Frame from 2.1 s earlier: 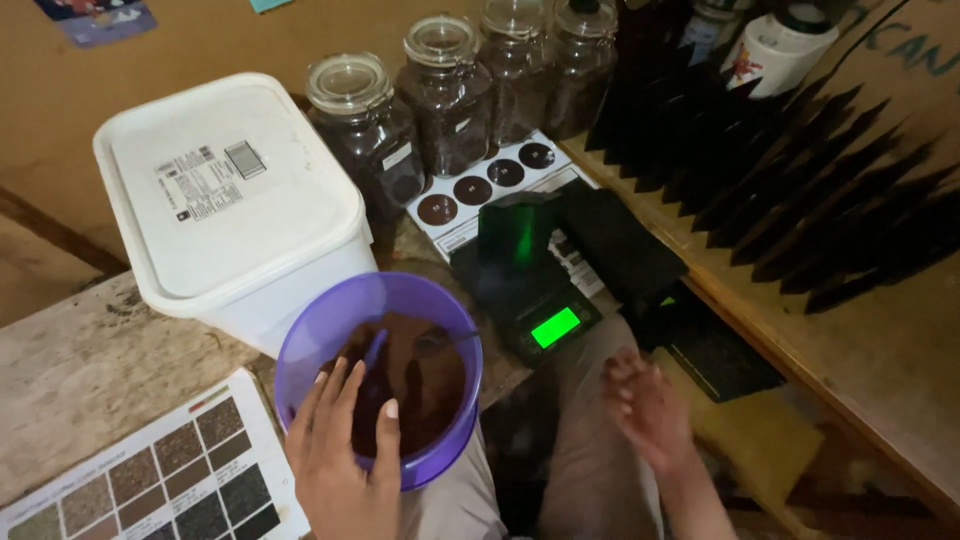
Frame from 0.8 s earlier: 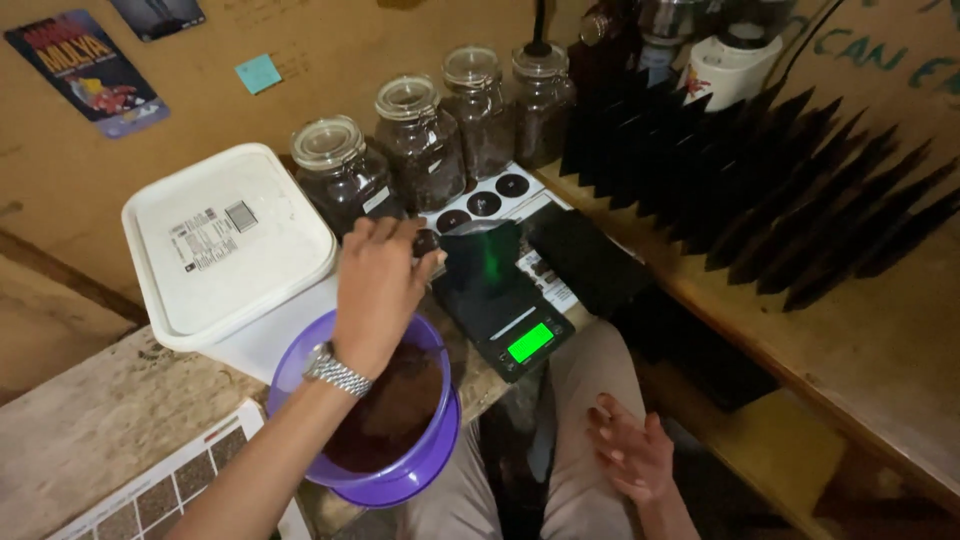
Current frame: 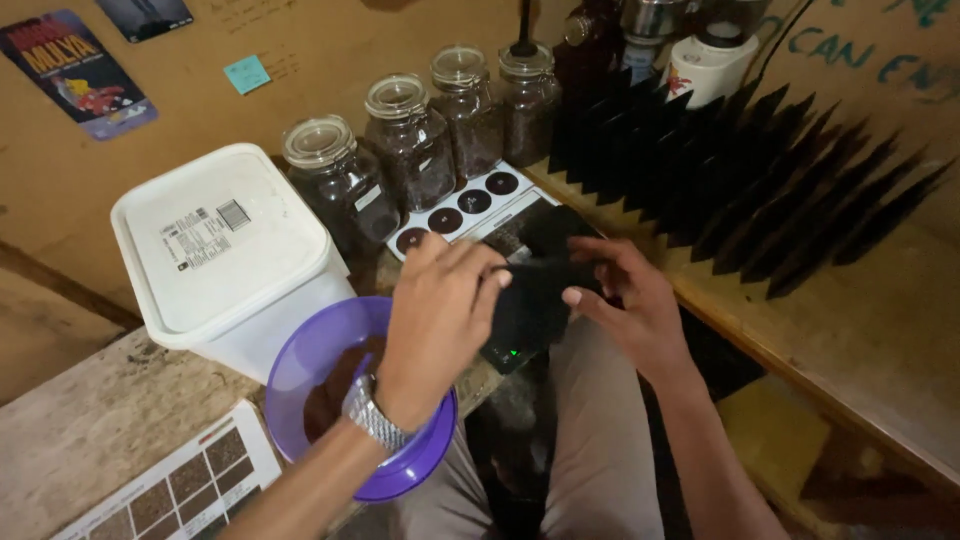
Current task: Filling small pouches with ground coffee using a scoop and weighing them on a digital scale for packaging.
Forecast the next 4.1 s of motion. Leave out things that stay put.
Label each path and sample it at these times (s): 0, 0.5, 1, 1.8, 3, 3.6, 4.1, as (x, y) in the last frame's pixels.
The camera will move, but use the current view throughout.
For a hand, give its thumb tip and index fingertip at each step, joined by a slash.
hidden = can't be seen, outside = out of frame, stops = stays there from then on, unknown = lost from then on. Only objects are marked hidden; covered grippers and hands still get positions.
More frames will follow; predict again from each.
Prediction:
filled black coffee pouch: (537, 300) (554, 323) (562, 317) (561, 293) (855, 312) (855, 337) (867, 287)
left hand: (508, 278)/(505, 275) (537, 304)/(526, 296) (548, 294)/(542, 293) (543, 272)/(533, 265) (868, 298)/(853, 295) (846, 325)/(835, 310) (841, 323)/(838, 296)
right hand: (564, 289)/(578, 243) (572, 296)/(580, 279) (565, 295)/(577, 281) (603, 274)/(611, 281) (745, 340)/(859, 299) (792, 358)/(876, 302) (818, 321)/(865, 264)

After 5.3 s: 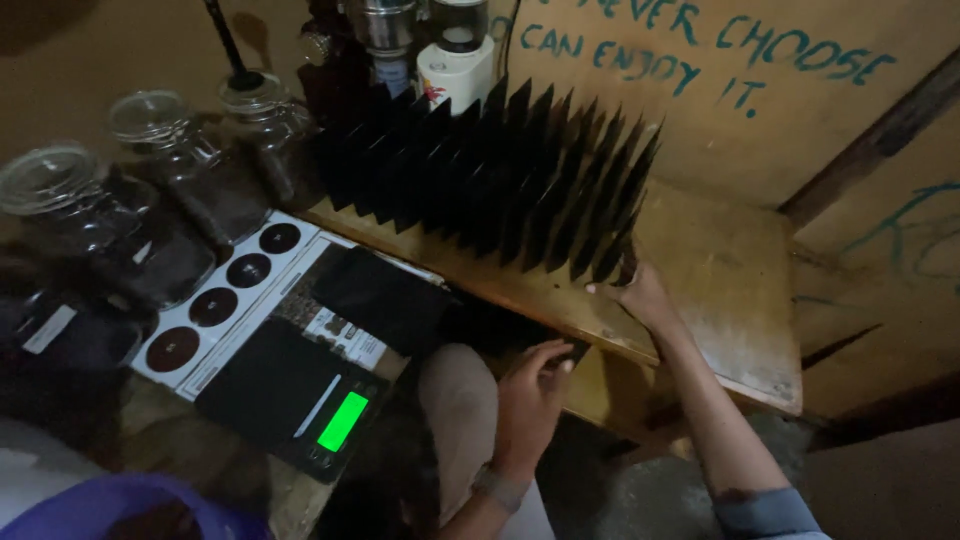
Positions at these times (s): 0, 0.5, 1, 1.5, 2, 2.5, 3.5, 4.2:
black zip pouch: (381, 300) (381, 300) (371, 296) (365, 286) (352, 381) (369, 423) (385, 479) (380, 506)
left hand: (571, 361)/(573, 348) (416, 443)/(425, 425) (385, 502)/(394, 481) (357, 501)/(367, 485) (251, 421)/(258, 471) (268, 437)/(302, 440) (275, 459)/(315, 446) (283, 497)/(317, 488)
right hand: (585, 285)/(606, 237) (589, 282)/(678, 241) (369, 333)/(388, 270) (351, 332)/(382, 248) (341, 482)/(397, 354) (372, 441)/(386, 359) (381, 445)/(379, 454) (365, 493)/(362, 475)

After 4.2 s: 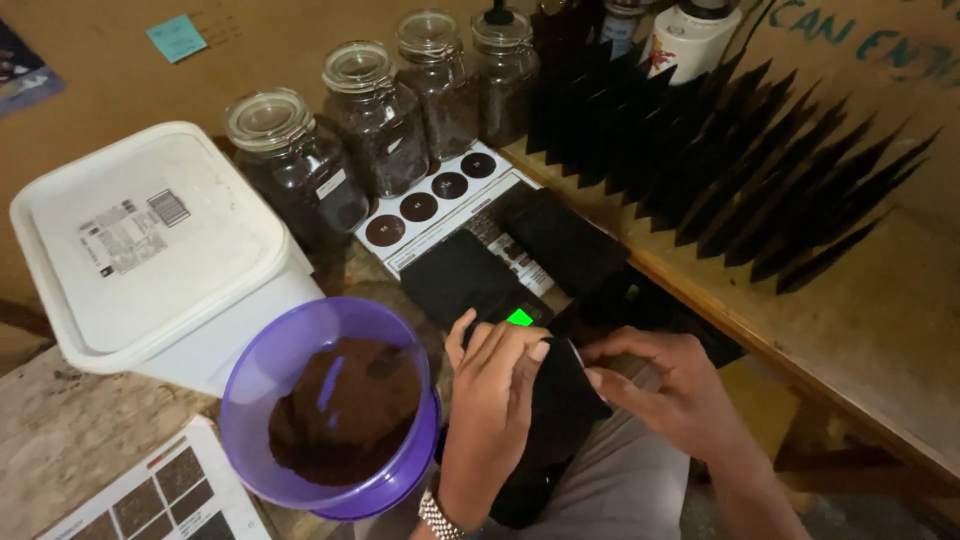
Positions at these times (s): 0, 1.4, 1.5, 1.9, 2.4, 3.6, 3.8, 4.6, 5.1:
black zip pouch: (558, 402) (492, 409) (493, 411) (481, 363) (464, 316) (313, 373) (269, 408) (259, 392) (261, 392)
left hand: (540, 346)/(552, 354) (480, 363)/(474, 374) (482, 359)/(473, 375) (479, 320)/(441, 291) (555, 344)/(446, 282) (202, 452)/(237, 393) (174, 482)/(202, 444) (202, 468)/(211, 435) (229, 465)/(218, 441)
right hand: (587, 374)/(575, 363) (516, 359)/(525, 356) (511, 354)/(525, 347) (529, 351)/(540, 351) (568, 338)/(557, 315) (426, 316)/(471, 336) (370, 319)/(376, 340) (354, 317)/(346, 324) (344, 320)/(334, 332)

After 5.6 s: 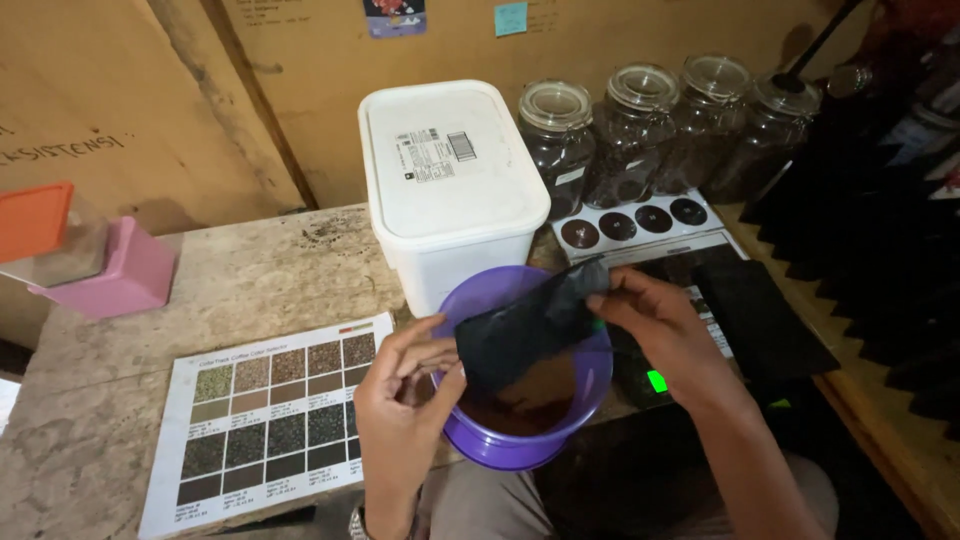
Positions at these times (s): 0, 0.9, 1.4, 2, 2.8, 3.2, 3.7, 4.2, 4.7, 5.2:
black zip pouch: (531, 326) (492, 330) (469, 311) (443, 307) (423, 308) (419, 306) (402, 311) (404, 321) (437, 328) (432, 345)
metal spoon: hidden hidden hidden (555, 348) (557, 337) (534, 388) (555, 345) (559, 332) (561, 330) (541, 336)
left hand: (466, 368)/(442, 318) (411, 352)/(418, 356) (477, 382)/(413, 293) (511, 339)/(426, 269) (497, 346)/(414, 277) (495, 341)/(411, 278) (455, 313)/(404, 285) (448, 311)/(384, 291) (479, 321)/(433, 294) (457, 341)/(428, 314)
right hand: (594, 301)/(581, 297) (575, 323)/(560, 336) (554, 384)/(536, 346) (572, 367)/(570, 356) (573, 313)/(577, 333) (547, 372)/(554, 377) (575, 349)/(576, 344) (590, 338)/(585, 321) (576, 342)/(572, 321) (535, 344)/(567, 328)

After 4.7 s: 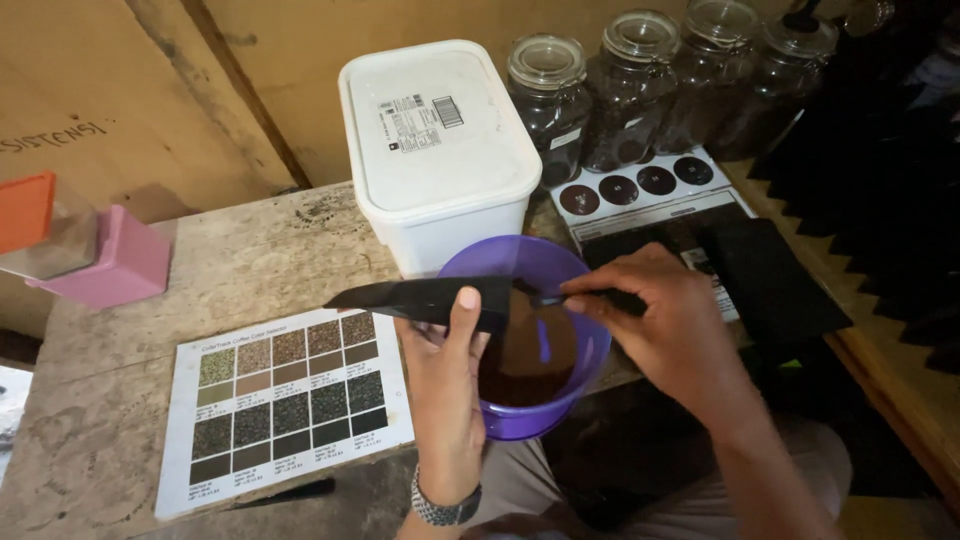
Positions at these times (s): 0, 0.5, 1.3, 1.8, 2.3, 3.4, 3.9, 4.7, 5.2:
black zip pouch: (425, 301) (420, 319) (386, 318) (385, 314) (392, 308) (433, 305) (428, 313) (401, 311) (401, 311)
metal spoon: (552, 297) (529, 305) (553, 264) (548, 310) (529, 346) (566, 299) (529, 296) (549, 286) (564, 328)
left hand: (466, 292)/(421, 267) (443, 313)/(417, 288) (397, 312)/(374, 334) (407, 314)/(383, 292) (409, 313)/(395, 286) (478, 298)/(419, 274) (464, 307)/(433, 289) (427, 302)/(415, 304) (431, 304)/(410, 296)
right hand: (568, 309)/(564, 288) (524, 313)/(557, 295) (604, 272)/(620, 244) (572, 305)/(559, 302) (550, 338)/(543, 336) (589, 299)/(589, 283) (537, 301)/(566, 294) (583, 278)/(564, 288) (597, 318)/(577, 321)

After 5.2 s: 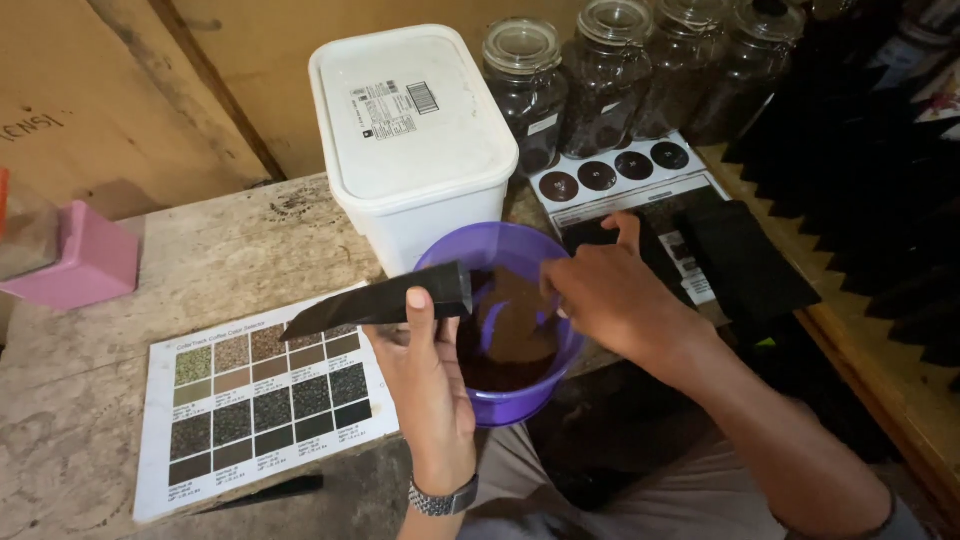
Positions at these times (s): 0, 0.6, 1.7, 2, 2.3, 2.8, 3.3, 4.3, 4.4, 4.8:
black zip pouch: (381, 301) (379, 300) (432, 304) (418, 306) (385, 305) (387, 298) (384, 297) (405, 300) (416, 299) (425, 305)
metal spoon: (546, 315) (545, 305) (535, 276) (513, 289) (538, 266) (544, 306) (530, 337) (557, 277) (551, 281) (516, 281)
left hand: (411, 293)/(390, 287) (408, 289)/(386, 278) (464, 299)/(443, 277) (440, 306)/(432, 280) (395, 303)/(401, 275) (408, 293)/(397, 257) (406, 291)/(389, 267) (456, 290)/(400, 268) (463, 292)/(413, 268) (439, 312)/(434, 275)
right hand: (578, 303)/(559, 307) (557, 310)/(551, 294) (548, 273)/(552, 265) (530, 287)/(546, 292) (579, 270)/(619, 260) (580, 298)/(565, 301) (567, 325)/(547, 334) (594, 268)/(599, 261) (579, 275)/(582, 260) (526, 298)/(542, 260)

